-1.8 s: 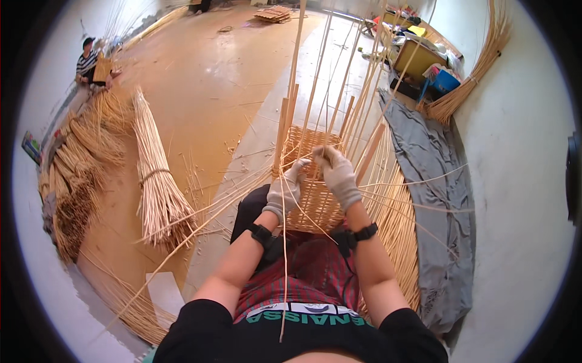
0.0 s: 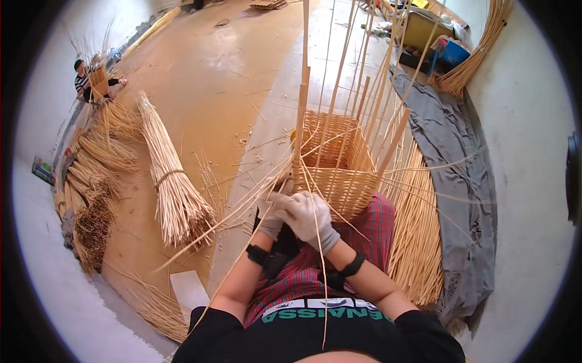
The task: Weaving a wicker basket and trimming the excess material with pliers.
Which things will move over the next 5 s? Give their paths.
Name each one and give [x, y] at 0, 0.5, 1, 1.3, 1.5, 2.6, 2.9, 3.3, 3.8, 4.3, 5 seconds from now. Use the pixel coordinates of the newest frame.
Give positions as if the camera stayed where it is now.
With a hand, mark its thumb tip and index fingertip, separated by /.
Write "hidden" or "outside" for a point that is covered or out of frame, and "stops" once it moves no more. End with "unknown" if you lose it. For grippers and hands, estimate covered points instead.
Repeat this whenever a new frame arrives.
left hand: [290, 189]/[288, 176] [295, 170]/[300, 149] [301, 177]/[305, 162] [311, 165]/[307, 159] [312, 164]/[308, 158] [319, 183]/[317, 166] [302, 179]/[298, 160] [298, 181]/[293, 162] [316, 170]/[327, 148] [351, 183]/[362, 159] [349, 188]/[368, 166]
right hand: [289, 209]/[286, 195] [268, 208]/[267, 190] [339, 194]/[338, 188] [327, 130]/[332, 103] [355, 161]/[371, 144] [334, 144]/[341, 135] [317, 122]/[337, 124] [339, 143]/[338, 131] [356, 168]/[353, 161] [382, 165]/[384, 156] [408, 162]/[414, 162]

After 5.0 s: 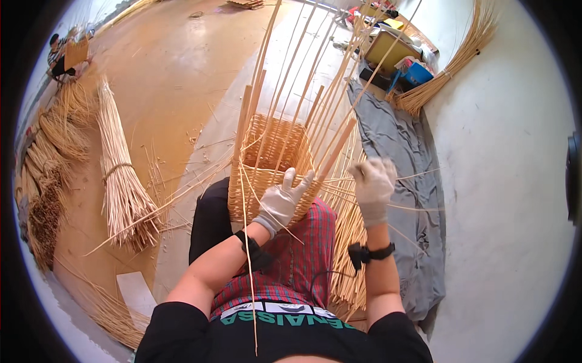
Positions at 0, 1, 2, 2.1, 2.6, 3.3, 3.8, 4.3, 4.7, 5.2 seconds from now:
rectangular wicker basket: [273, 171] [278, 171] [278, 170] [274, 171] [285, 174] [272, 169] [279, 170] [272, 170] [285, 171] [280, 171]
left hand: [290, 194]/[309, 172] [234, 179]/[230, 169] [280, 191]/[289, 163] [277, 189]/[287, 164] [246, 178]/[232, 170] [256, 196]/[262, 171] [268, 196]/[268, 161] [298, 193]/[307, 170] [245, 178]/[240, 177] [243, 176]/[234, 165]
right hand: [351, 168]/[358, 169] [225, 212]/[221, 202] [312, 135]/[312, 117] [315, 144]/[324, 119] [316, 205]/[316, 194] [284, 177]/[280, 172] [289, 138]/[298, 113] [329, 153]/[342, 134] [266, 198]/[261, 190] [227, 203]/[223, 190]

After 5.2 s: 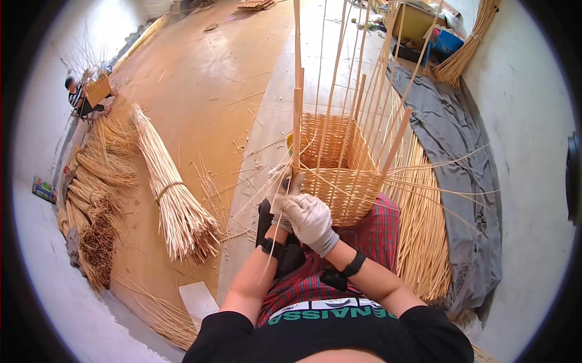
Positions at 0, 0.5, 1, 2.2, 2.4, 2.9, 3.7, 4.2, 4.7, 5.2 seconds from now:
left hand: [300, 180]/[288, 170] [308, 166]/[302, 159] [302, 178]/[293, 171] [291, 163]/[289, 161] [291, 165]/[288, 162] [303, 175]/[287, 169] [308, 183]/[297, 168] [298, 173]/[286, 163] [299, 165]/[293, 153] [300, 178]/[288, 173]
right hand: [287, 211]/[282, 199] [330, 146]/[327, 137] [372, 172]/[374, 164] [309, 129]/[302, 123] [318, 131]/[320, 116] [354, 160]/[340, 159] [392, 208]/[387, 195] [291, 208]/[284, 199] [328, 149]/[328, 142] [380, 196]/[373, 181]

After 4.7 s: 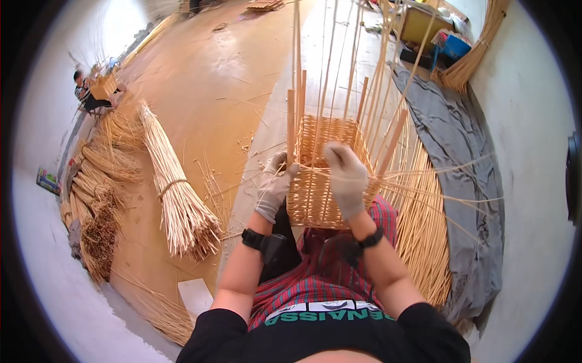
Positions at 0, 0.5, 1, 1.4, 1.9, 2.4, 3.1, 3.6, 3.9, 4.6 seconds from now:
rectangular wicker basket: [330, 172] [330, 175] [314, 176] [328, 195] [340, 203] [330, 196] [334, 190] [325, 192] [330, 189] [321, 192]
left hand: [298, 167]/[292, 155] [298, 180]/[286, 174] [357, 180]/[342, 159] [296, 199]/[285, 181] [283, 199]/[281, 173] [266, 191]/[263, 175] [278, 207]/[263, 194] [297, 217]/[298, 201] [311, 212]/[298, 182] [329, 211]/[338, 184]
right hand: [325, 152]/[326, 145] [378, 200]/[371, 185] [366, 221]/[362, 212] [390, 158]/[392, 150] [408, 143]/[408, 135] [391, 163]/[393, 153] [258, 258]/[250, 253] [330, 190]/[327, 184] [320, 153]/[321, 138] [354, 153]/[364, 126]

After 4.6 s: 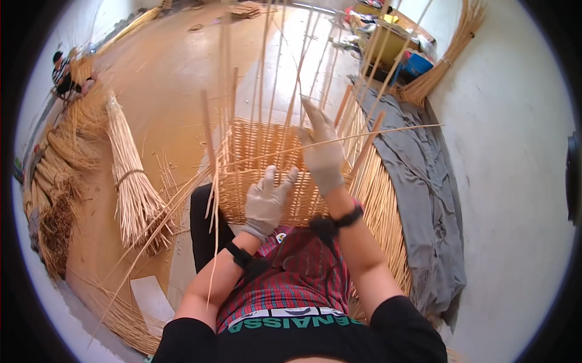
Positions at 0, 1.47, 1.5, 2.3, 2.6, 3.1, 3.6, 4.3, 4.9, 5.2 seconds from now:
left hand: [285, 194]/[295, 165] [234, 174]/[221, 170] [234, 176]/[221, 170] [233, 172]/[225, 164] [229, 166]/[219, 149] [237, 160]/[235, 159] [239, 163]/[236, 156] [264, 163]/[266, 160] [302, 187]/[314, 160] [295, 188]/[309, 167]
right hand: [312, 134]/[323, 108] [256, 222]/[249, 214] [244, 222]/[238, 210] [222, 213]/[218, 204] [283, 167]/[279, 164] [255, 122]/[274, 89] [253, 106]/[258, 76] [317, 160]/[315, 156] [335, 140]/[337, 123] [383, 183]/[383, 171]

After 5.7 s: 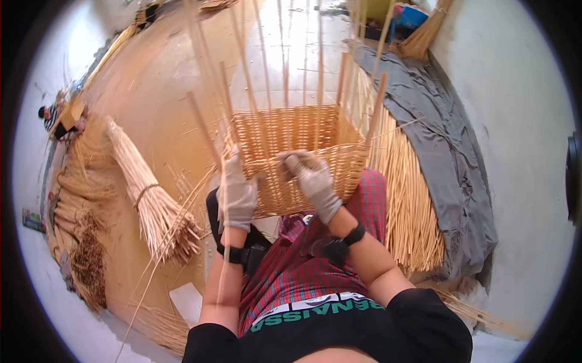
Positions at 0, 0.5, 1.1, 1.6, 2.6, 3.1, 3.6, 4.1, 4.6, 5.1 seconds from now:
left hand: [257, 173]/[237, 148] [253, 154]/[250, 149] [281, 171]/[286, 142] [338, 170]/[347, 143] [250, 180]/[248, 178] [230, 185]/[225, 180] [243, 172]/[241, 164] [270, 164]/[268, 154] [305, 162]/[304, 138] [317, 177]/[322, 163]
right hand: [290, 162]/[283, 159] [286, 146]/[292, 116] [325, 145]/[325, 130] [382, 135]/[382, 131] [349, 175]/[357, 157] [231, 229]/[220, 220] [260, 139]/[247, 117] [325, 161]/[323, 156] [354, 150]/[358, 138] [347, 180]/[349, 165]

